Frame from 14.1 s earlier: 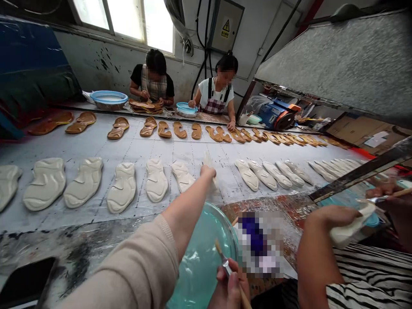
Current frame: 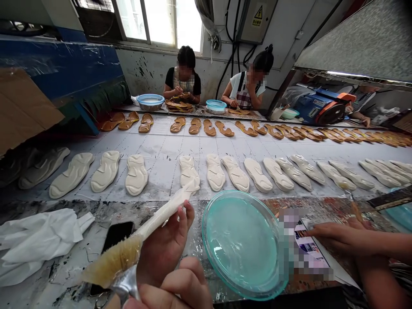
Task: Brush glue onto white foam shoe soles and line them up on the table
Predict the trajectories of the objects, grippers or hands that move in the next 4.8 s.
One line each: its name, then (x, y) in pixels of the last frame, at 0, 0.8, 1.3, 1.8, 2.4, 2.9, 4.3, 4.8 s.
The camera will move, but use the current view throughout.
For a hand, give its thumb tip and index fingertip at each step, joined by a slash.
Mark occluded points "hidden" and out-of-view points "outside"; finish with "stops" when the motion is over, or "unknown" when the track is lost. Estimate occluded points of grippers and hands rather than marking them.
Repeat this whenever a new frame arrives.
white foam shoe sole: hidden (155, 169) (147, 172) stops
wooden-handled glue brush: (126, 282) (247, 258) (276, 260) (275, 257) (273, 253) stops
right hand: (329, 230)/(315, 234) (256, 262)/(244, 246) (264, 240)/(255, 235) (259, 237)/(251, 234) stops

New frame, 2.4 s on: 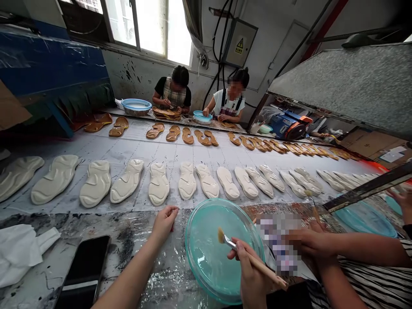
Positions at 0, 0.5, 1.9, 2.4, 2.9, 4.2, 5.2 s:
crumpled white cloth: (23, 251) (23, 251) (23, 251) (23, 251) hidden (83, 237) (90, 258)

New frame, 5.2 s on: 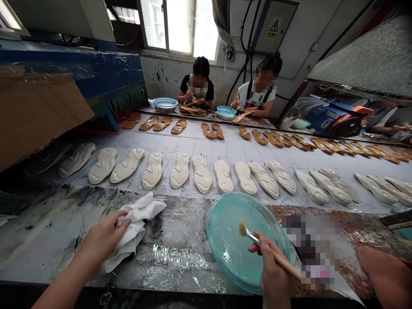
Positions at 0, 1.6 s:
crumpled white cloth: (132, 225) (124, 222)
left hand: (127, 219)/(127, 217) (140, 199)/(141, 194)

